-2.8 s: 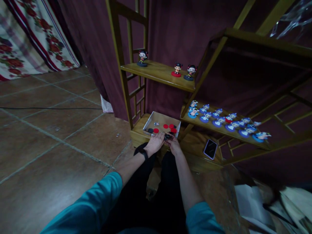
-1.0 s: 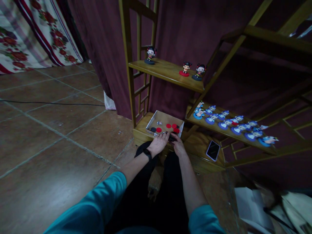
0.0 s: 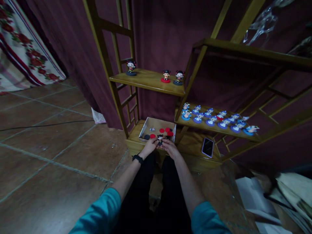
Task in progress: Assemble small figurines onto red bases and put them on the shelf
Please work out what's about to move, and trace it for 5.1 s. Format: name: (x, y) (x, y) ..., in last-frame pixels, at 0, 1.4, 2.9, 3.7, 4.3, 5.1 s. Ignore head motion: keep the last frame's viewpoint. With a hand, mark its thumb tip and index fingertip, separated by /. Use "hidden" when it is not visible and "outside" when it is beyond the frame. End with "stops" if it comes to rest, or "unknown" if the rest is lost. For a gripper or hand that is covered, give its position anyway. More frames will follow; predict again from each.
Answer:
left hand: (160, 141)/(161, 142) (163, 141)/(162, 141) (159, 138)/(161, 142) (163, 145)/(162, 141) stops

